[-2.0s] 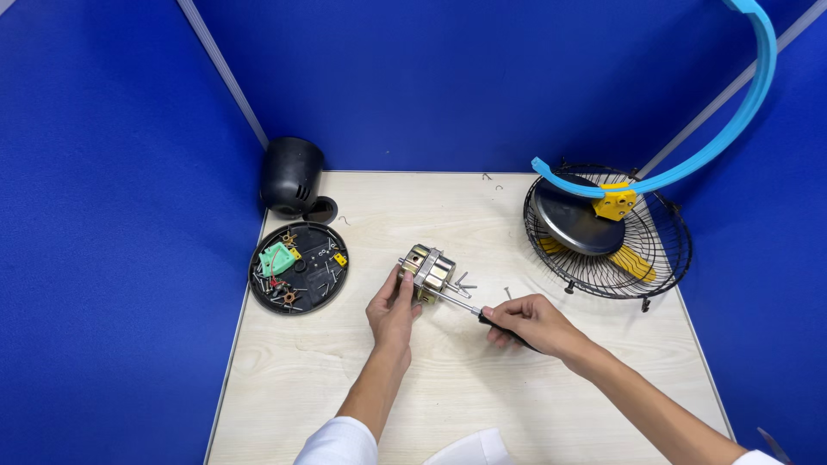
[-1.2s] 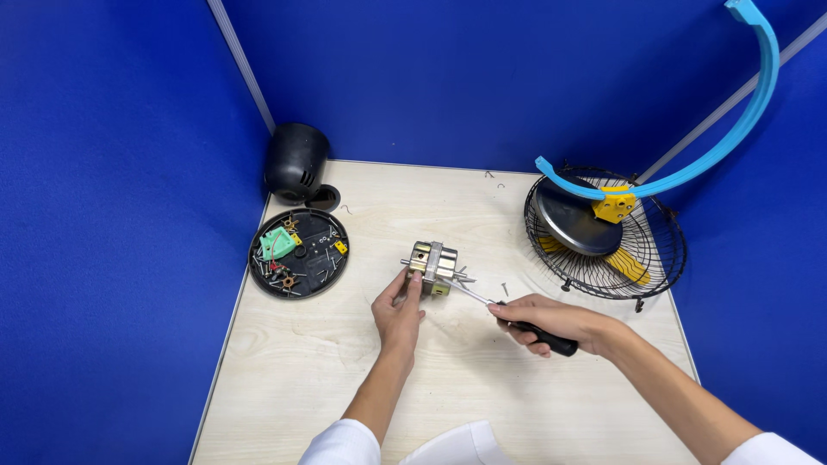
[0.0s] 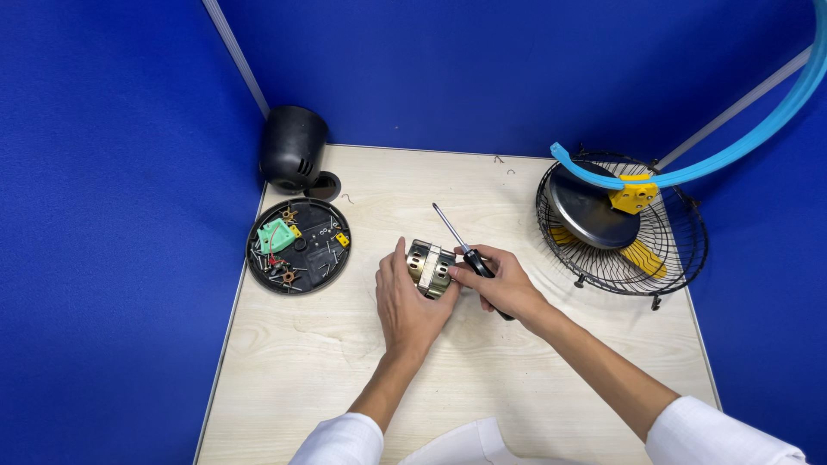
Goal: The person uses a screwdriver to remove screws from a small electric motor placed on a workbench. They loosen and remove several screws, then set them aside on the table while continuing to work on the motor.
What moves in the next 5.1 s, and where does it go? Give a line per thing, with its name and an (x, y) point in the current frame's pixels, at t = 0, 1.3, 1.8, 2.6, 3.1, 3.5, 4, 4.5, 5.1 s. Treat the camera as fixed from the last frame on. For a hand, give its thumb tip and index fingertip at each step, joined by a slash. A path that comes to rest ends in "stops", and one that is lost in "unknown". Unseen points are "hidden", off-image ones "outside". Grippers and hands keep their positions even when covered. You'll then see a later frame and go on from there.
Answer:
small metal electric motor: (430, 267) (433, 261) (438, 262) (441, 268) (442, 287) stops
black-handled screwdriver: (470, 257) (483, 244) (482, 244) (492, 241) (486, 243) (489, 242) (496, 256) stops
small silver screw: hidden hidden (329, 248) (357, 234) (442, 227) hidden hidden hidden hidden
left hand: (460, 282)/(401, 239) (404, 270)/(401, 261) (334, 257)/(326, 258) (356, 239)/(352, 239) (448, 232)/(442, 214) (460, 240)/(462, 238) (467, 256)/(470, 263) (458, 247)/(462, 260) (460, 261)/(464, 283)
right hand: (448, 272)/(453, 259) (460, 259)/(471, 241) (461, 260)/(470, 242) (468, 255)/(474, 240) (460, 244)/(461, 259) (473, 235)/(467, 260) (477, 256)/(469, 279) (477, 268)/(479, 286) (472, 276)/(474, 287)

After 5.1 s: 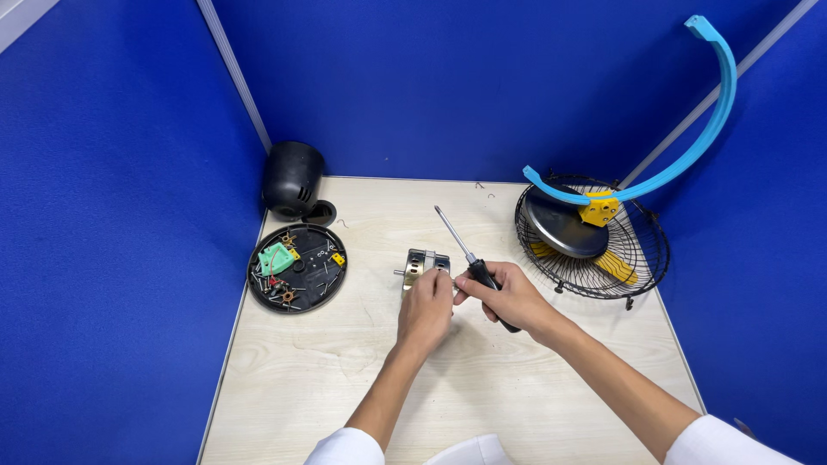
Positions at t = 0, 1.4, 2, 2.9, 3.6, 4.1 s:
black-handled screwdriver: (476, 266) (486, 262) (487, 278) (465, 287) (458, 284) (451, 290)
left hand: (446, 271)/(451, 292) (442, 271)/(446, 299) (416, 298)/(409, 287) (426, 309)/(423, 293) (424, 307)/(419, 292) (424, 310)/(423, 298)
right hand: (456, 281)/(459, 292) (465, 282)/(467, 286) (467, 295)/(466, 298) (437, 285)/(439, 298) (436, 298)/(439, 297) (429, 302)/(431, 304)

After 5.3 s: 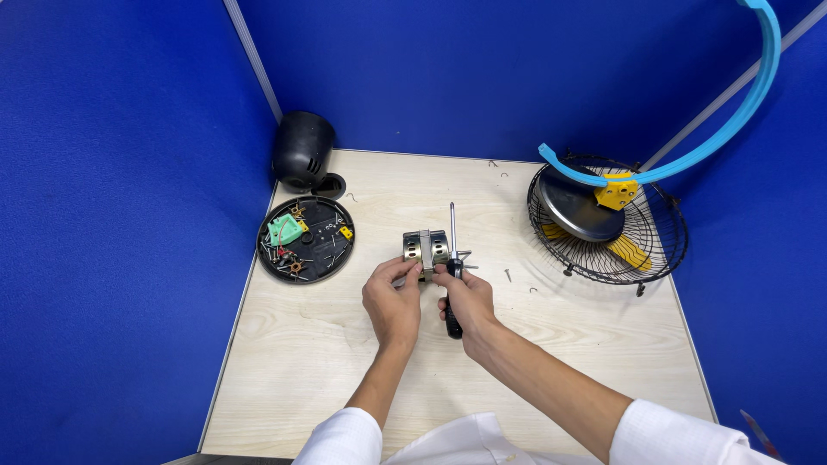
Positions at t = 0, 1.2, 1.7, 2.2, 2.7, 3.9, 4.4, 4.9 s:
right hand: (435, 277)/(432, 271) (439, 277)/(433, 273) (433, 278)/(426, 274) (428, 275)/(421, 273) (448, 255)/(435, 267) stops

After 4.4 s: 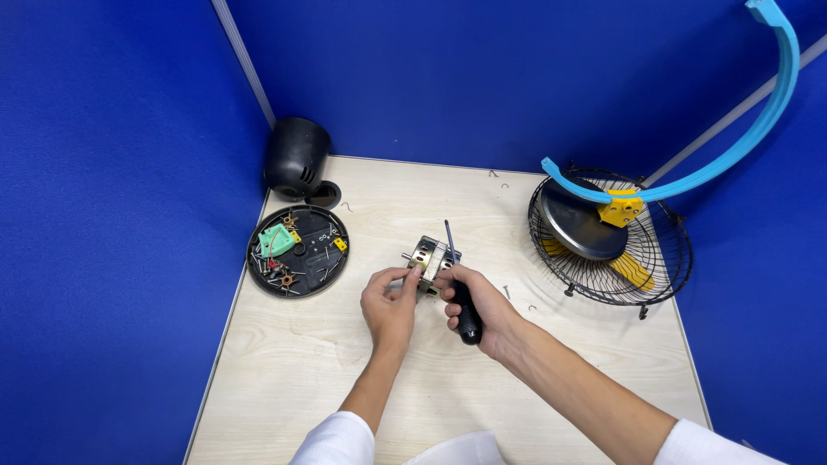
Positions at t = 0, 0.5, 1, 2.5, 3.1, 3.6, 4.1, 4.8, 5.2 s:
right hand: (445, 273)/(439, 283) (446, 272)/(440, 283) (451, 273)/(440, 283) (451, 279)/(446, 286) (442, 284)/(443, 296) (448, 287)/(440, 291) (460, 294)/(444, 285) stops

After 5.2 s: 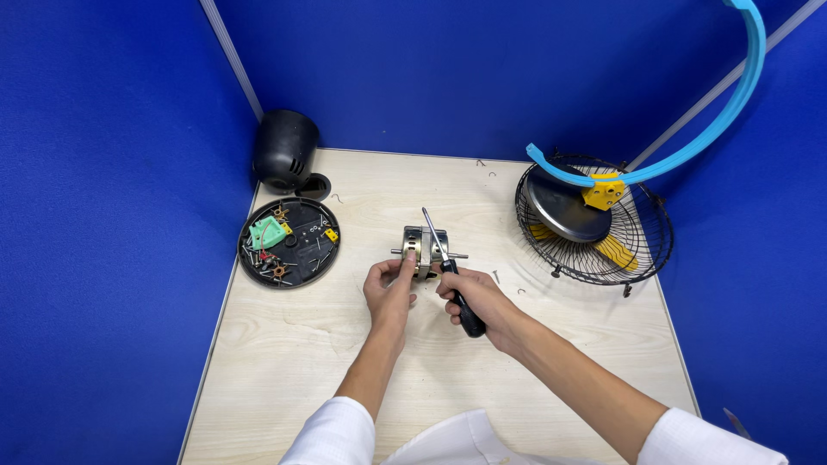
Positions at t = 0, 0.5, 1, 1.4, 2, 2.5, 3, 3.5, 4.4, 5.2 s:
black-handled screwdriver: (450, 269) (491, 271) (493, 274) (493, 276) (492, 272) (493, 275) (498, 274) (490, 279) (485, 283) (486, 297)
right hand: (440, 285)/(429, 275) (485, 285)/(492, 280) (498, 293)/(499, 272) (500, 296)/(501, 275) (501, 291)/(501, 268) (503, 289)/(500, 272) (504, 291)/(505, 272) (499, 297)/(501, 279) (491, 294)/(493, 284) (487, 307)/(488, 312)

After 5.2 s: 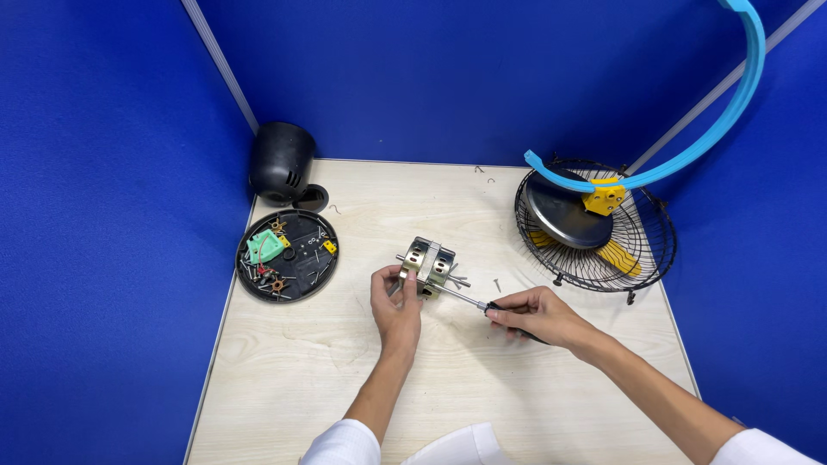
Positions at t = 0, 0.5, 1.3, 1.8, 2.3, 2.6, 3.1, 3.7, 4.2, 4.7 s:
black-handled screwdriver: (487, 307) (488, 301) (492, 303) (494, 310) (492, 309) (487, 314) (503, 292) (473, 260) stops
left hand: (413, 273)/(405, 269) (411, 271)/(402, 274) (416, 276)/(407, 276) (416, 278)/(407, 276) (416, 276)/(407, 277) (413, 277)/(404, 276) (341, 289)/(334, 286) (292, 286)/(283, 281) (318, 244)/(309, 239) (321, 240)/(315, 243)
right hand: (489, 318)/(490, 322) (492, 318)/(500, 308) (498, 317)/(498, 314) (495, 331)/(504, 321) (497, 323)/(497, 319) (494, 311)/(494, 334) (489, 321)/(521, 326) (458, 287)/(467, 290) (460, 284)/(467, 287) (448, 287)/(463, 277)

